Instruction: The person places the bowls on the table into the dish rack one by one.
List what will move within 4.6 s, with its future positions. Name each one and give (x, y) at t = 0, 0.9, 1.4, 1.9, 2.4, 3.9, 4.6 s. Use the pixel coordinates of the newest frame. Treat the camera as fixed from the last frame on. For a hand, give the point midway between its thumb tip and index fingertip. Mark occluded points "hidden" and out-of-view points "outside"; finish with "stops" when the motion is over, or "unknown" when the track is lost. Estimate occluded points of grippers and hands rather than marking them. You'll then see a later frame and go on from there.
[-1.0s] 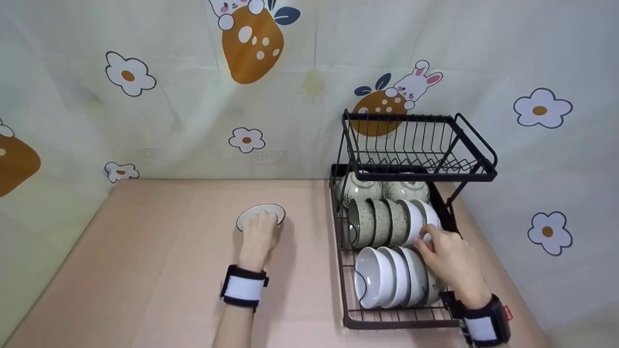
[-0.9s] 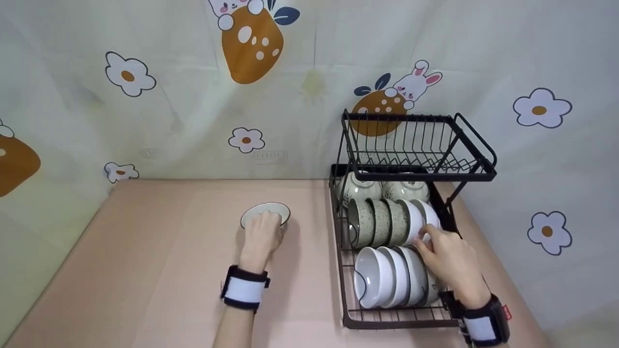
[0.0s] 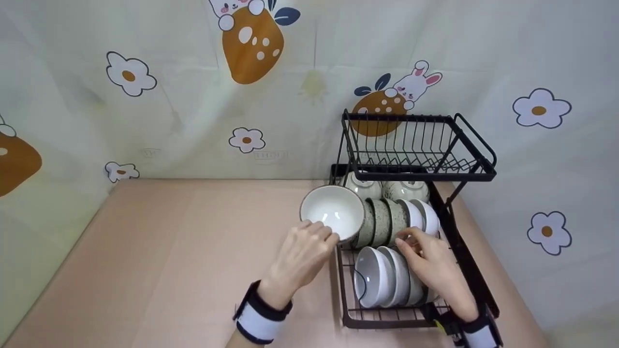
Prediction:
white bowl with dark rim: (332, 214) (383, 238) (387, 239) (415, 236) (450, 233) (447, 266) (446, 271)
left hand: (322, 243) (368, 271) (374, 272) (365, 262) (349, 279) (336, 297) (336, 297)
right hand: (392, 241) (400, 232) (403, 231) (433, 221) (470, 216) (433, 243) (425, 246)

